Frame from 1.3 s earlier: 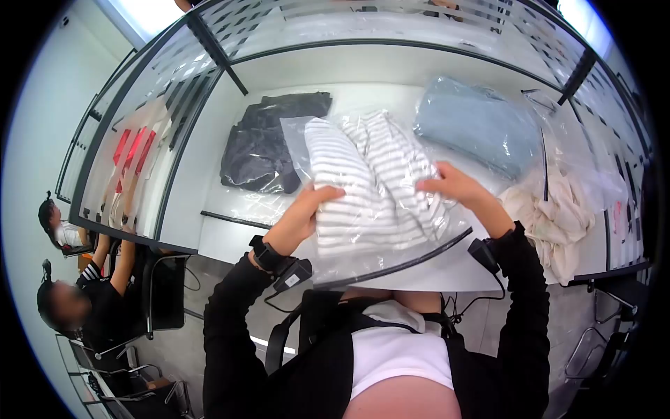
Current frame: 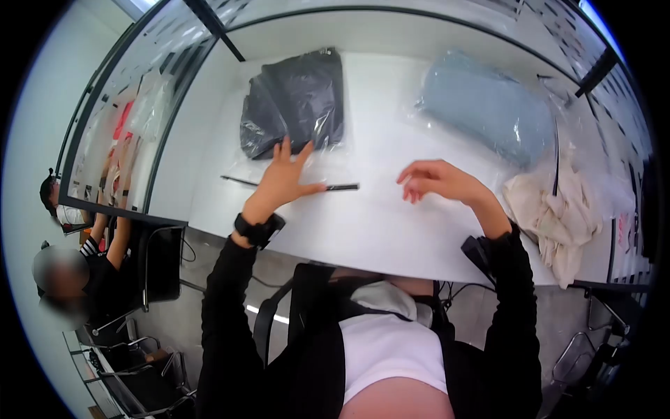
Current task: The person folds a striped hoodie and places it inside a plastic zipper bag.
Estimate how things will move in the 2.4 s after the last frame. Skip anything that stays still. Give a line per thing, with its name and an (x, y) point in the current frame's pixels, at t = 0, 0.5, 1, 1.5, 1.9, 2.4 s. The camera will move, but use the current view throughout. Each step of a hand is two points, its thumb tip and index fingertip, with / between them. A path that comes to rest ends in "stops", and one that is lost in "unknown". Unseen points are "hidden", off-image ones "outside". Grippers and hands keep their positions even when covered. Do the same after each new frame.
zipper bag with dark gray garment: (294, 113) (308, 122) (314, 124) (321, 126) (323, 127) (315, 125)
left hand: (322, 190)/(310, 143) (348, 207)/(345, 170) (355, 199)/(357, 182) (263, 210)/(262, 204) (280, 210)/(278, 202) (264, 209)/(264, 205)
right hand: (412, 185)/(402, 184) (376, 187)/(379, 197) (371, 185)/(377, 196) (402, 165)/(408, 172) (303, 215)/(307, 200) (322, 197)/(322, 189)

